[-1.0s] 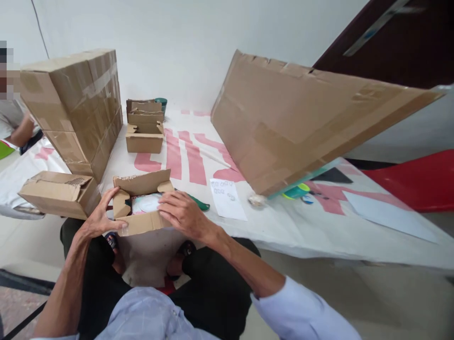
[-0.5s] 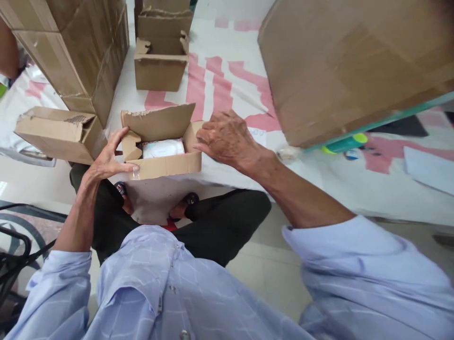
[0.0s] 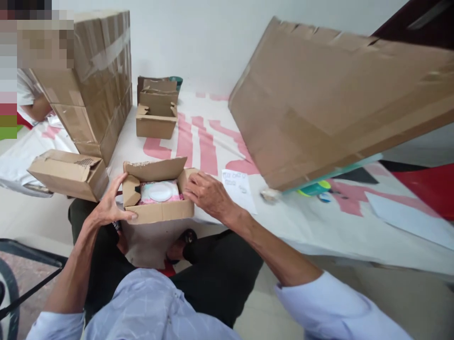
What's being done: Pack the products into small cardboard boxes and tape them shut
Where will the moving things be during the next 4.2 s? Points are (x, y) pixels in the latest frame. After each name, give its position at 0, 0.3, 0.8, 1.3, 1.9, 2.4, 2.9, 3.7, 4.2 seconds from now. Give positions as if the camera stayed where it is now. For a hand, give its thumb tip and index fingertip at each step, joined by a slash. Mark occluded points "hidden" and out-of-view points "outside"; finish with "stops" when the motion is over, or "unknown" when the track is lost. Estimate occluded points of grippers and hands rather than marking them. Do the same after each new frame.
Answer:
small cardboard box with open flaps: (159, 194) (158, 195) (158, 195) (159, 195) (162, 190) (178, 195) (178, 189) stops
pink pack of wipes: (160, 193) (160, 193) (153, 190) (153, 192) (163, 177) (192, 162) (179, 91) (168, 137) (178, 105)
left hand: (138, 217)/(128, 172) (138, 216)/(127, 173) (136, 212)/(126, 171) (138, 213)/(128, 170) (143, 204)/(133, 164) (160, 192)/(148, 140) (147, 100)/(138, 92) (157, 141)/(153, 139) (160, 116)/(155, 111)
right hand: (185, 190)/(186, 194) (184, 191)/(183, 193) (166, 196)/(163, 187) (165, 198)/(159, 187) (177, 184)/(163, 163) (195, 168)/(190, 142) (205, 120)/(197, 90) (176, 138)/(173, 138) (200, 109)/(184, 115)

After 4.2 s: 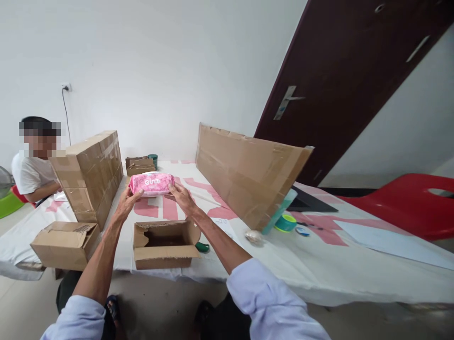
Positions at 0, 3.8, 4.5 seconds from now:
small cardboard box with open flaps: (165, 246) (172, 238) (172, 240)
pink pack of wipes: (152, 184) (145, 195) (151, 183)
left hand: (144, 189)/(142, 185) (147, 206)/(149, 204) (158, 199)/(156, 196)
right hand: (168, 184)/(162, 186) (193, 216)/(178, 225) (196, 220)/(179, 229)

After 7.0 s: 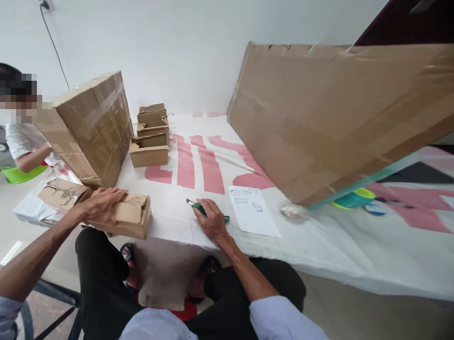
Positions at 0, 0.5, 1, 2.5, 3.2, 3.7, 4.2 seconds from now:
small taped cardboard box: (121, 213) (150, 217) (158, 220) (143, 220) (146, 223) stops
green utility knife: (206, 211) (202, 214) (216, 225) hidden hidden hidden hidden
left hand: (118, 224)/(131, 194) (125, 231)/(119, 192) (139, 243)/(129, 204) (162, 244)/(141, 204) (165, 246)/(145, 205) stops
right hand: (194, 208)/(192, 201) (201, 215)/(198, 208) (192, 218)/(191, 205) (147, 215)/(145, 217) (148, 213)/(150, 218) stops

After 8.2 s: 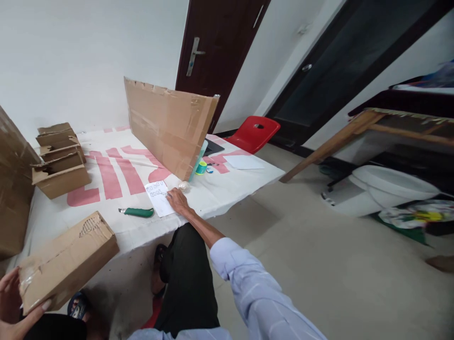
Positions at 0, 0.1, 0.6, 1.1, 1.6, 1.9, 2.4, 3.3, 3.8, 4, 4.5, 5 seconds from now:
right hand: (168, 196)/(166, 197) (167, 196)/(166, 197) (169, 197)/(167, 197) (168, 201)/(166, 200) (170, 205)/(168, 205) (171, 202)/(169, 206) (170, 202)/(170, 205) (164, 212)/(163, 217) (163, 214)/(164, 220) (162, 216)/(163, 220) (160, 212)/(163, 218) (155, 210)/(158, 216)

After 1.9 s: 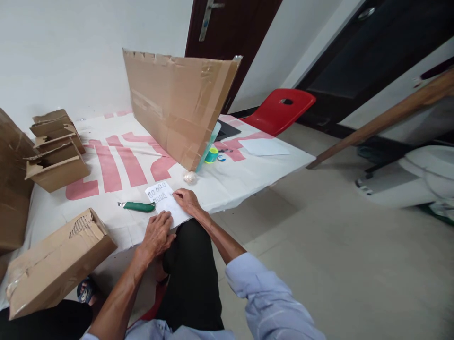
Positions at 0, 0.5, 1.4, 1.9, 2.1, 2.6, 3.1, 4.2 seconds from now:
small white label with clear tape: hidden hidden (161, 210) (162, 212) (161, 214) (158, 213) (152, 211) (174, 202)
left hand: (172, 236)/(176, 220) (170, 233)/(174, 224) (165, 209)/(160, 209) (161, 210)/(157, 211) (161, 211)/(158, 208) (155, 211)/(153, 212) (150, 213)/(147, 216) (167, 231)/(167, 232)
right hand: (173, 195)/(171, 198) (173, 195)/(172, 198) (162, 210)/(162, 214) (161, 212)/(164, 218) (160, 214)/(162, 218) (158, 210)/(161, 216) (152, 209)/(156, 214) (173, 201)/(173, 204)

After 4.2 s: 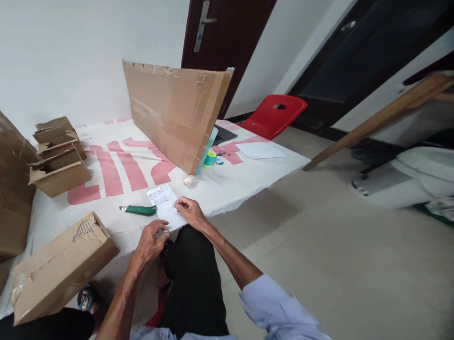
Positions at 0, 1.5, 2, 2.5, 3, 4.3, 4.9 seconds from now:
left hand: (169, 235)/(169, 235) (167, 228)/(163, 231) (150, 225)/(148, 225) (145, 227)/(145, 231) (146, 226)/(145, 228) (149, 230)/(148, 234) (150, 224)/(149, 227)
right hand: (174, 205)/(175, 207) (171, 194)/(166, 196) (151, 228)/(150, 225) (149, 230)/(155, 234) (150, 226)/(155, 230) (148, 230)/(149, 233) (155, 230)/(148, 233)

